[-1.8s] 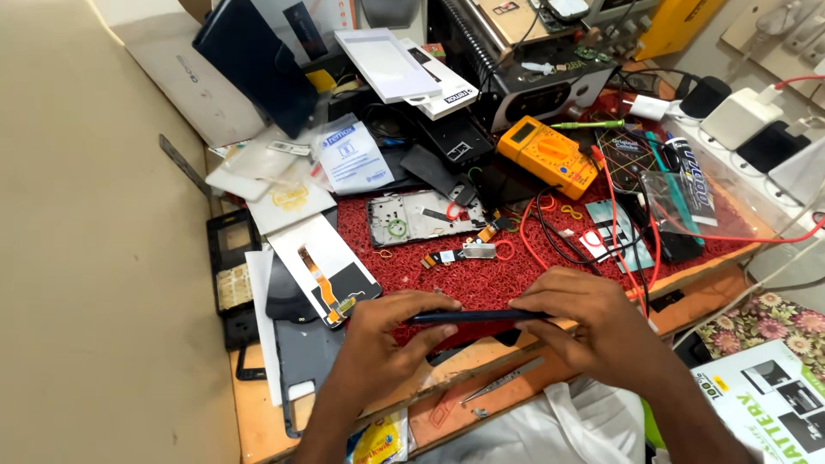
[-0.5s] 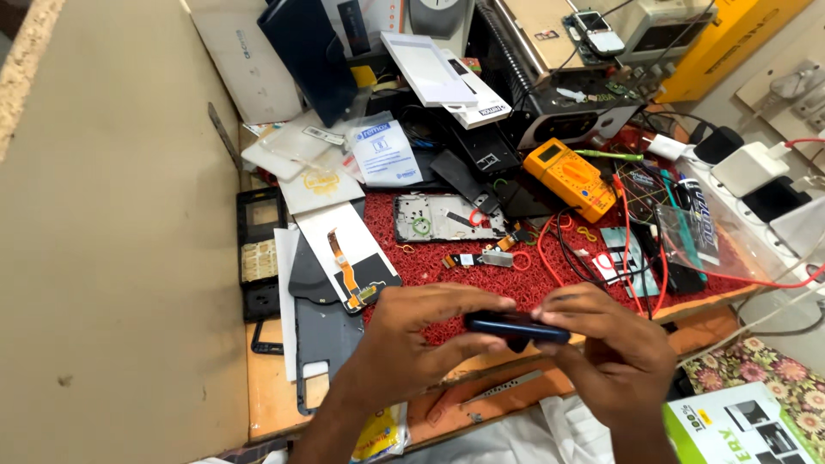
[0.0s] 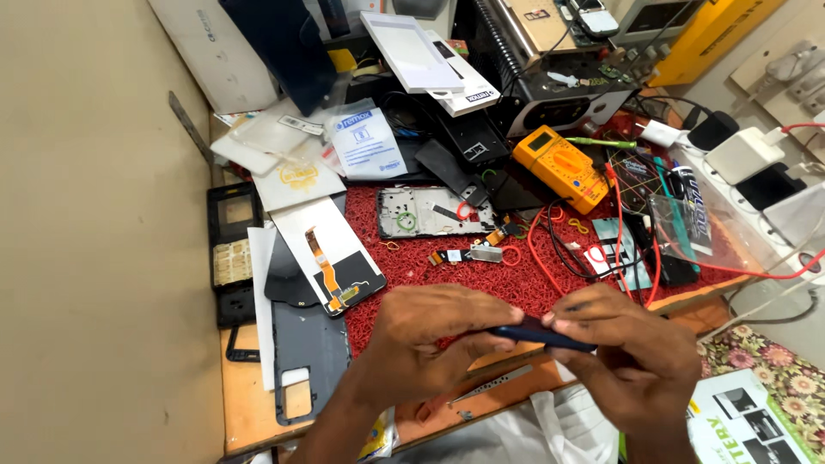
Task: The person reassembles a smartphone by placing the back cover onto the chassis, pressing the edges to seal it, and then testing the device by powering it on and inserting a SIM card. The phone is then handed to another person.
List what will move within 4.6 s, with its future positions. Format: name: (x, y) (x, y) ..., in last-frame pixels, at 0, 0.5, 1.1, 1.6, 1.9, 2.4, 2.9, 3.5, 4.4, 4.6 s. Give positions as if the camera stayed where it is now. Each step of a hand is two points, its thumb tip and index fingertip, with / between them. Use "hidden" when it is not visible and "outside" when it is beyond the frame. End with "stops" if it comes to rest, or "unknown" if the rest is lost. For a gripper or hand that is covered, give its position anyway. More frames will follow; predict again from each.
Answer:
dark blue smartphone: (539, 335) (526, 324) (506, 328) (498, 324) (483, 324) (484, 323) (483, 305) (494, 307) (478, 305) (476, 302)
left hand: (511, 345)/(516, 316) (486, 341)/(482, 315) (501, 344)/(498, 317) (497, 349)/(495, 310) (522, 344)/(520, 314) (527, 352)/(521, 318) (522, 326)/(516, 298) (433, 304)/(439, 280) (440, 303)/(441, 290) (447, 301)/(445, 288)
right hand: (551, 351)/(566, 327) (554, 342)/(563, 302) (533, 356)/(537, 326) (545, 355)/(554, 320) (549, 353)/(555, 322) (539, 356)/(552, 325) (540, 335)/(548, 310) (544, 330)/(544, 300) (517, 327)/(520, 301) (508, 317)/(513, 294)

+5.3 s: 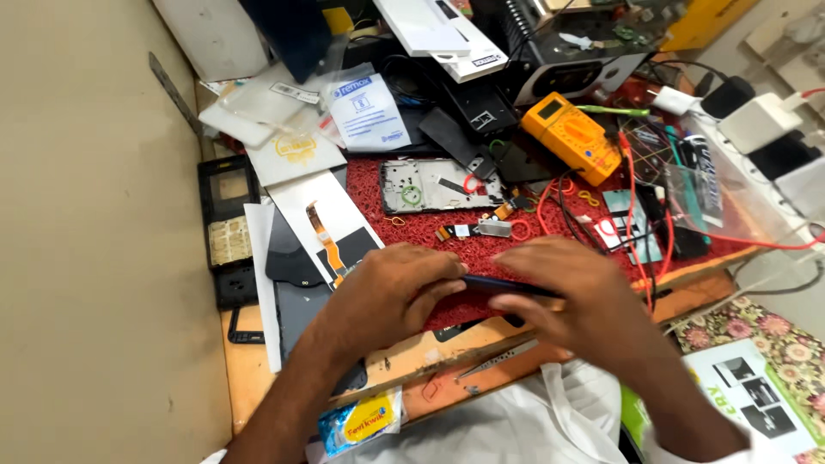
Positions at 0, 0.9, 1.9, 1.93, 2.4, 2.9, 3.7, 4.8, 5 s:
dark blue smartphone: (490, 284) (537, 302) (545, 272) (548, 274) (511, 315) (476, 308) (465, 305) (461, 302) (449, 305)
left hand: (459, 285)/(455, 268) (511, 322)/(521, 286) (532, 291)/(528, 268) (534, 293)/(527, 269) (473, 311)/(472, 266) (448, 347)/(445, 308) (445, 356)/(439, 320) (439, 340)/(430, 305) (433, 338)/(409, 306)
right hand: (501, 308)/(504, 262) (560, 322)/(567, 296) (546, 306)/(559, 246) (550, 305)/(561, 247) (477, 279)/(467, 288) (521, 307)/(513, 285) (498, 332)/(498, 305) (475, 319)/(484, 294) (456, 328)/(466, 304)

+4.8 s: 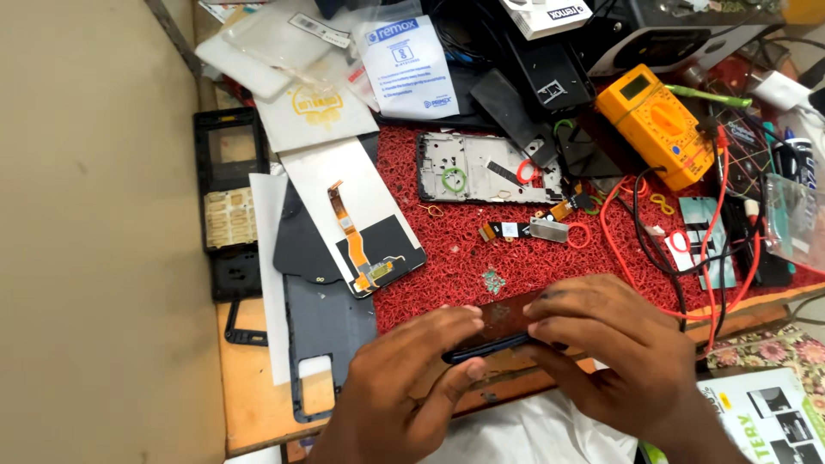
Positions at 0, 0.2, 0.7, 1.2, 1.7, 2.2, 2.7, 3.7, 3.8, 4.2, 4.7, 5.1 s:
dark blue smartphone: (509, 326) (497, 330) (510, 323) (511, 322) (511, 328) (510, 327) (506, 330) (535, 354) (529, 385) outside outside outside
left hand: (478, 368)/(471, 325) (473, 367)/(451, 330) (460, 379)/(443, 336) (456, 365)/(438, 369) (475, 365)/(463, 327) (484, 364)/(476, 340) (487, 379)/(476, 346) (478, 388)/(460, 355) (481, 403)/(474, 368) (454, 420)/outside (507, 456)/outside outside/(573, 462)
right hand: (522, 346)/(541, 322) (499, 355)/(518, 332) (484, 370)/(494, 335) (475, 367)/(485, 341) (512, 350)/(514, 314) (499, 363)/(499, 334) (498, 364)/(504, 336) (567, 369)/(594, 354) (565, 398)/(592, 380) outside outside outside

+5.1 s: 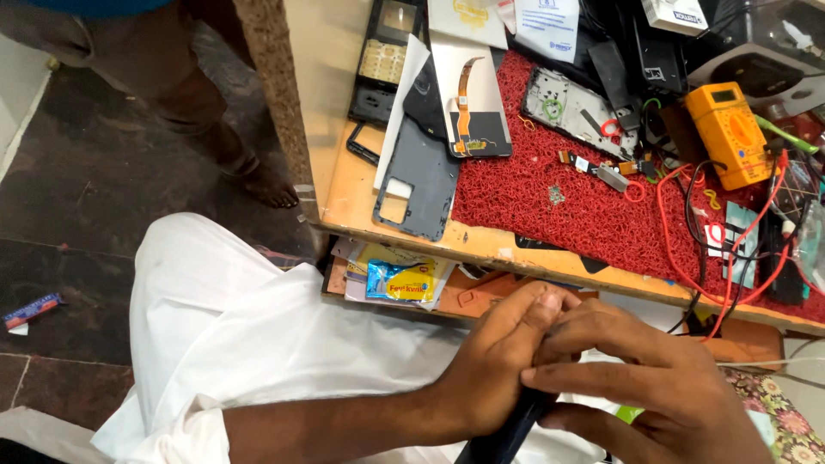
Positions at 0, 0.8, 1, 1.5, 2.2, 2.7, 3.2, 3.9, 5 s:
dark blue smartphone: (508, 430) (504, 456) (503, 447) (629, 225) (578, 207) (573, 207) (581, 203) (593, 192) (574, 210)
left hand: (548, 296)/(585, 317) (546, 309)/(577, 339) (546, 306)/(569, 338) (593, 214)/(572, 209) (615, 226)/(623, 197) (609, 228)/(620, 202) (614, 228)/(613, 205) (632, 213)/(631, 200) (618, 248)/(634, 223)
right hand: (549, 425)/(536, 383) (537, 456)/(524, 420) (530, 458)/(521, 413) (650, 242)/(665, 225) (607, 248)/(618, 214) (603, 245)/(624, 216) (637, 255)/(658, 239) (633, 230)/(657, 218) (636, 266)/(649, 239)

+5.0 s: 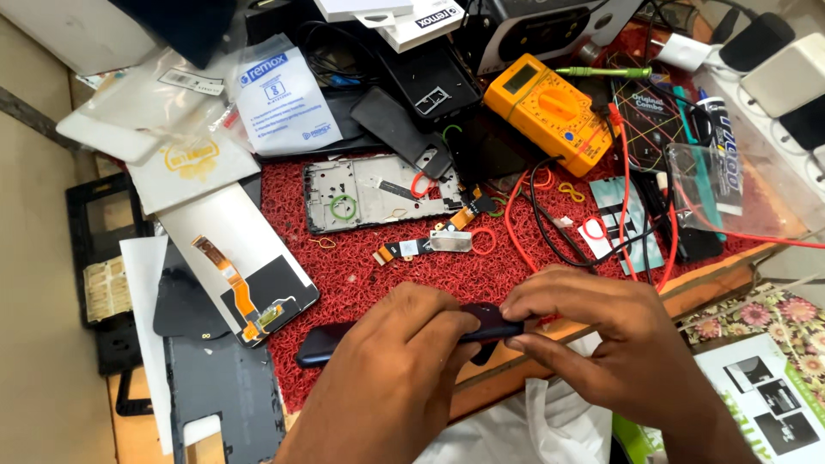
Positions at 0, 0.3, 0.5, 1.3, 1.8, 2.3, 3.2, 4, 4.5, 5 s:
dark blue smartphone: (410, 333) (410, 331) (406, 324) (427, 328) (415, 327) (403, 329) (414, 302) (407, 318) (402, 325) (414, 315)
left hand: (473, 359)/(471, 327) (474, 346)/(463, 317) (472, 337)/(449, 316) (439, 353)/(417, 336) (445, 357)/(459, 304) (443, 365)/(452, 305) (468, 321)/(459, 310) (451, 340)/(465, 310) (455, 340)/(465, 312) (467, 346)/(460, 317)
right hand: (515, 348)/(511, 311) (519, 343)/(510, 302) (566, 309)/(563, 281) (508, 354)/(495, 317) (492, 332)/(491, 303) (484, 333)/(491, 307) (483, 310)/(493, 289) (481, 326)/(491, 303) (483, 338)/(497, 315) (574, 119)/(580, 95)

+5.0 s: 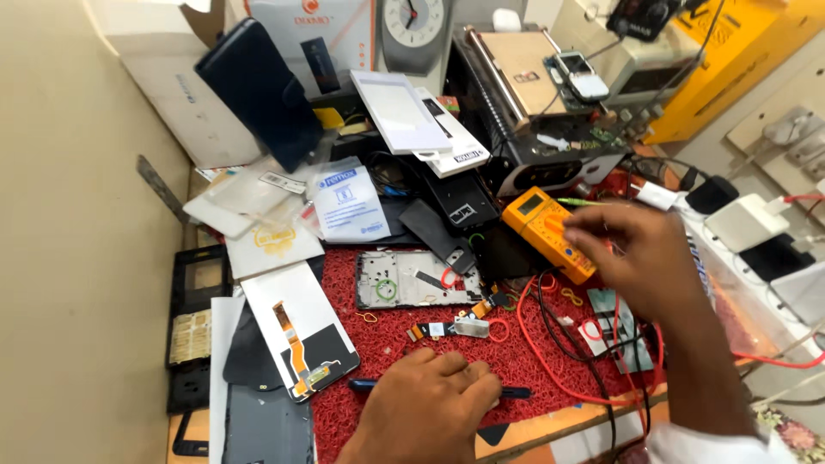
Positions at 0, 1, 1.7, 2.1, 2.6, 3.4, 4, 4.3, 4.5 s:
dark blue smartphone: (438, 388) (406, 395) (405, 395) (404, 392) (429, 353) (429, 365) stops
small SIM tray with card: (526, 77) (526, 77) (526, 77) (525, 68) (542, 124) (491, 405) (487, 438) (490, 457) (487, 460)
left hand: (483, 421)/(479, 394) (503, 398)/(498, 397) (506, 395)/(501, 395) (505, 398)/(506, 387) (479, 339)/(461, 337) (469, 408)/(473, 404) (467, 432)/(469, 427) (473, 461)/(471, 463) (469, 463)/outside
right hand: (573, 240)/(577, 223) (520, 88)/(544, 86) (527, 88)/(533, 81) (525, 80)/(531, 72) (554, 134)/(552, 126) (506, 423)/(503, 398) (508, 453)/(496, 437) (515, 459)/(503, 457) outside/(502, 461)

